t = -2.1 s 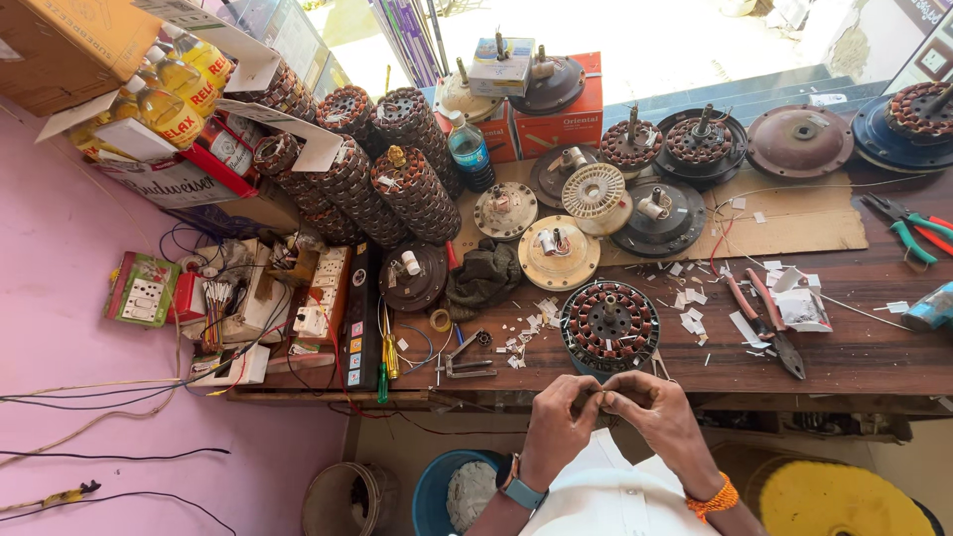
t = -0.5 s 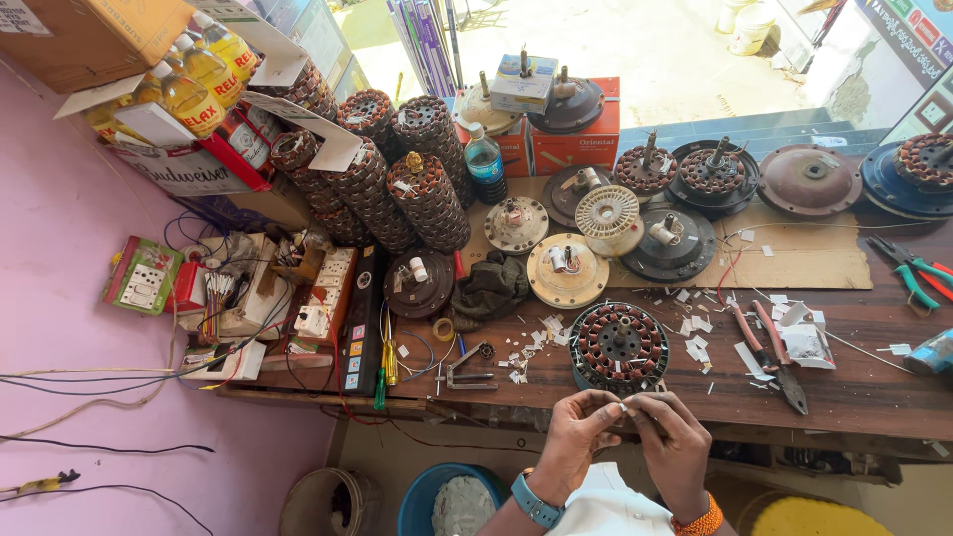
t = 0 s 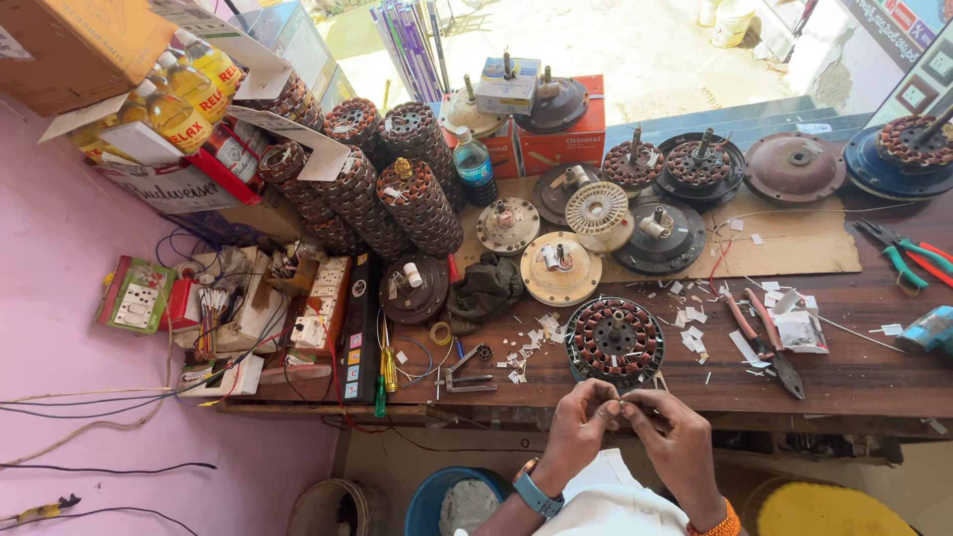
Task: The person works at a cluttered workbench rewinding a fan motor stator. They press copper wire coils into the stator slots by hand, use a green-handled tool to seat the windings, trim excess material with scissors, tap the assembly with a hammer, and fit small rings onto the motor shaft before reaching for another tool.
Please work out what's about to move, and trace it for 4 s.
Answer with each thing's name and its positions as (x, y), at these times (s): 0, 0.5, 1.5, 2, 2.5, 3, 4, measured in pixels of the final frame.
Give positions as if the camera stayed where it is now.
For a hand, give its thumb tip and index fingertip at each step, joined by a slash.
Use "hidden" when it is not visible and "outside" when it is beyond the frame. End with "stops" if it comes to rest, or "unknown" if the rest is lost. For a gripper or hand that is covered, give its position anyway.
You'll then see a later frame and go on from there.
copper-wound fan stator with shaft: (614, 342) (614, 342) (614, 342) (614, 342) (614, 342) (626, 337) (638, 346)
small white insulation paper piece: (618, 404) (647, 419) (644, 426) (685, 390) (660, 385) (666, 389) (696, 397)
left hand: (620, 403)/(619, 401) (634, 418)/(637, 409) (634, 425)/(632, 431) (612, 376)/(606, 366) (609, 366)/(606, 365) (645, 399)/(640, 366) (676, 401)/(671, 369)
right hand: (630, 409)/(630, 395) (649, 403)/(635, 382) (653, 435)/(654, 428) (698, 397)/(695, 389) (664, 382)/(664, 374) (667, 383)/(669, 377) (706, 402)/(709, 401)

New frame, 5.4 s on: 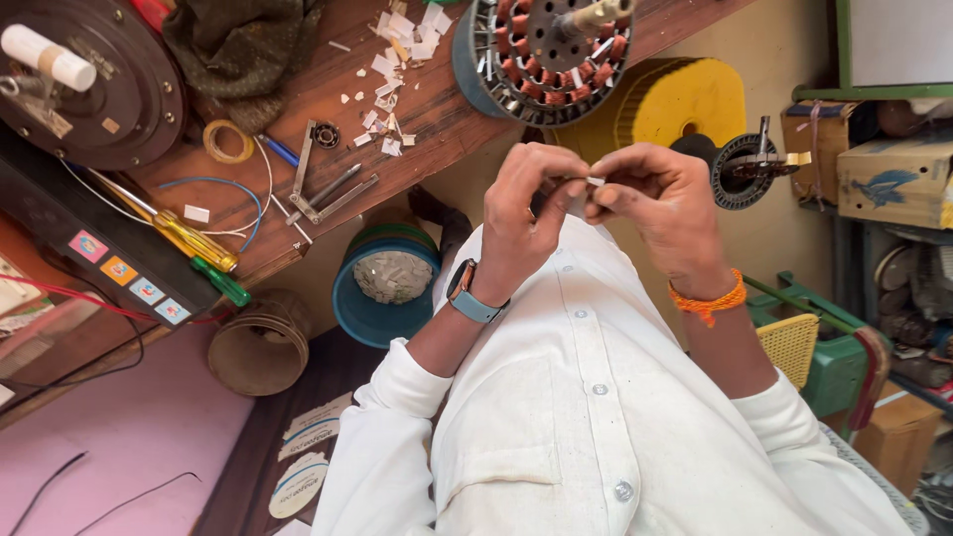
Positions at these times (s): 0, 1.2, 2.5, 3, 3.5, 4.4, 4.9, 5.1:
small white insulation paper piece: (596, 182) (596, 155) (592, 159) (556, 70) (572, 66) (598, 60) (561, 69) hidden
left hand: (579, 180)/(578, 171) (581, 162)/(573, 146) (578, 161)/(570, 156) (537, 77)/(529, 62) (551, 125)/(549, 115) (465, 141)/(501, 142) (509, 101)/(512, 108) (495, 91)/(496, 96)
right hand: (604, 188)/(599, 172) (604, 162)/(607, 138) (605, 141)/(596, 140) (564, 70)/(571, 56) (579, 76)/(592, 73) (607, 62)/(628, 48) (562, 90)/(571, 76) (619, 43)/(610, 35)

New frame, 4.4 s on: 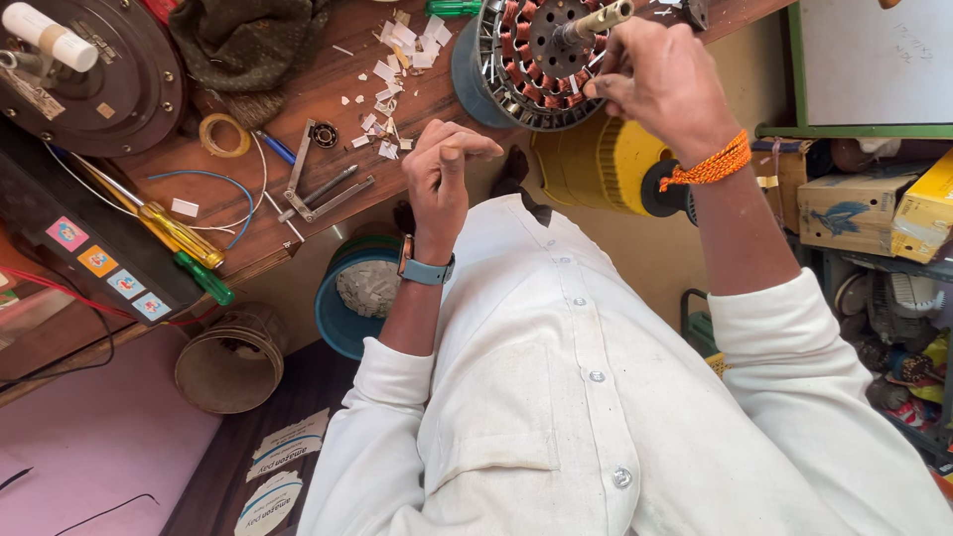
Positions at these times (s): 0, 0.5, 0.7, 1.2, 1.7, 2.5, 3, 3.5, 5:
copper-wound fan stator with shaft: (557, 52) (549, 40) stops
small white insulation paper piece: (587, 80) (553, 85) hidden hidden hidden hidden hidden hidden hidden
left hand: (463, 144)/(495, 151) (503, 111)/(505, 119) (491, 102)/(491, 107) (508, 106)/(509, 101) (518, 111)/(515, 74) (573, 115)/(564, 119) (535, 98)/(536, 84) (539, 89)/(541, 70) (569, 67)/(557, 33)
right hand: (595, 82)/(614, 70) (554, 104)/(562, 92) (608, 62)/(600, 55) (533, 47)/(530, 38) (638, 73)/(629, 81) (585, 133)/(583, 123) (611, 75)/(604, 78) (646, 34)/(646, 49) (575, 50)/(579, 49)

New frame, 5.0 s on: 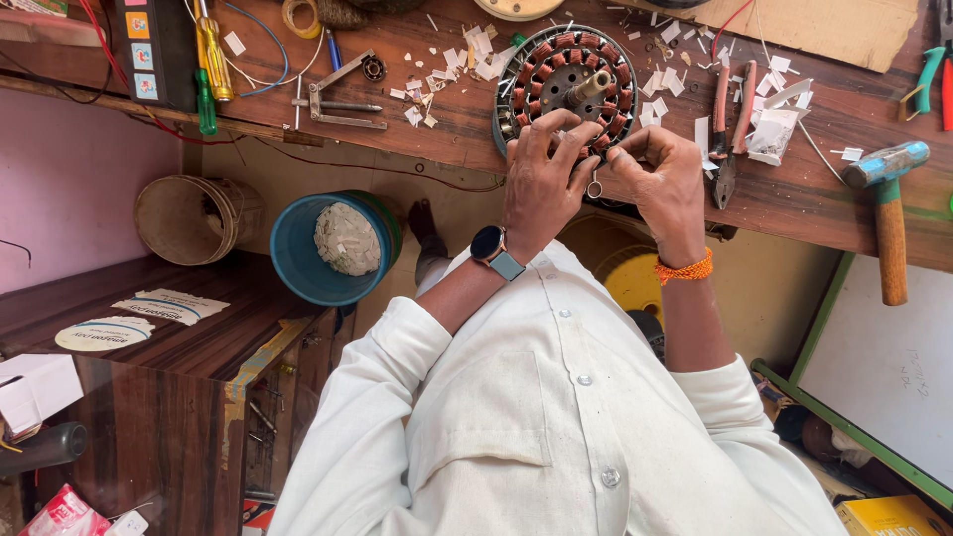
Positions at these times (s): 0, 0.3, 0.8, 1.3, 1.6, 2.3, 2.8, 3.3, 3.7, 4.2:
left hand: (597, 160)/(599, 123) (595, 159)/(597, 136) (589, 155)/(591, 150) (581, 150)/(582, 141) (573, 149)/(576, 141) (572, 144)/(575, 135) (587, 141)/(589, 132) stops
right hand: (611, 152)/(615, 155) (607, 154)/(611, 154) (610, 176)/(618, 149) (615, 187)/(622, 156) (615, 178)/(646, 107) (603, 199)/(626, 161) (624, 138)/(630, 136) (644, 163)/(651, 150) (598, 154)/(590, 140) (589, 137)/(596, 129)

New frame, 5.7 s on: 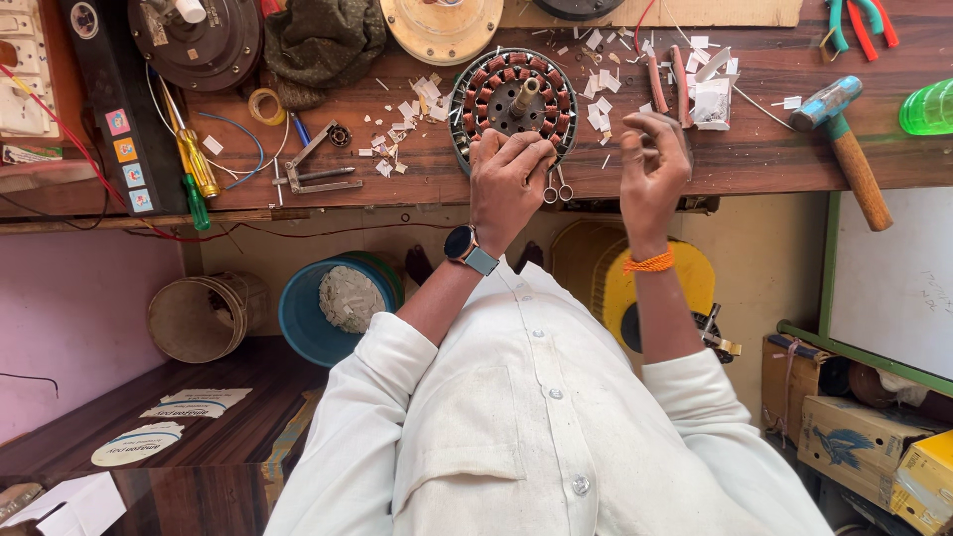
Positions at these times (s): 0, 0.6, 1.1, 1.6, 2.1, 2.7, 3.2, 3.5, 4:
left hand: (556, 153)/(554, 143) (558, 149)/(558, 138) (554, 153)/(555, 140) (555, 151)/(556, 137) (553, 152)/(555, 138) (552, 152)/(553, 138) (547, 155)/(549, 141) (545, 157)/(547, 145) (536, 158)/(539, 149)
right hand: (615, 106)/(613, 102) (546, 146)/(554, 124) (569, 126)/(545, 168) (553, 153)/(559, 134) (577, 118)/(554, 140) (556, 134)/(554, 142) (563, 133)/(571, 114) (551, 147)/(557, 139) (583, 161)/(579, 166)

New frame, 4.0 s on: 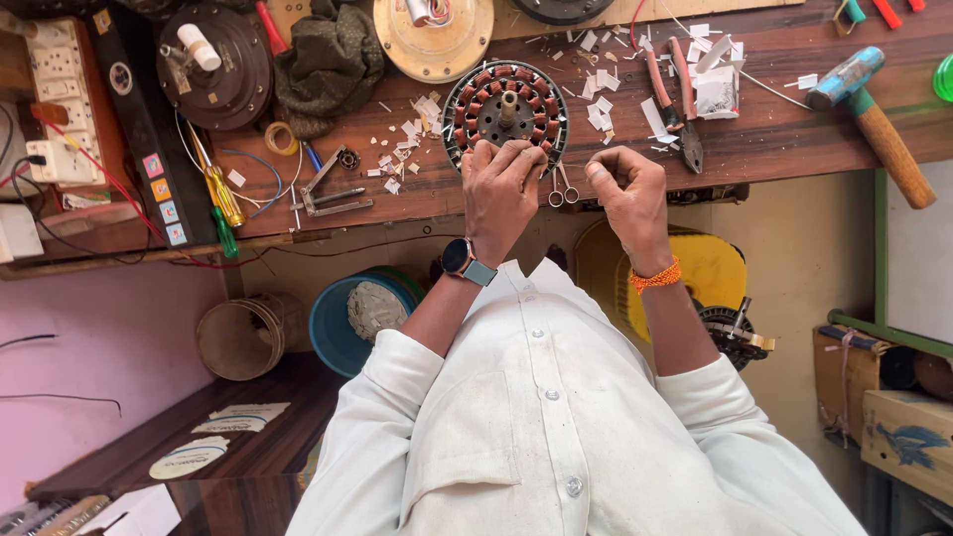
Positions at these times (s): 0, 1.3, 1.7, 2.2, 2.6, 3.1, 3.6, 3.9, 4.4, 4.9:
left hand: (541, 164)/(543, 154) (533, 173)/(537, 147) (548, 188)/(553, 175) (550, 179)/(548, 168) (552, 176)/(551, 163) (548, 170)/(546, 155) (542, 167)/(540, 153) stops
right hand: (588, 162)/(585, 167) (550, 176)/(547, 170) (562, 182)/(558, 177) (567, 187)/(567, 183) (566, 174)/(568, 165) (559, 162)/(565, 153) (548, 165)/(552, 156) (551, 157)/(556, 148) (545, 166)/(550, 156) (552, 174)/(555, 163)

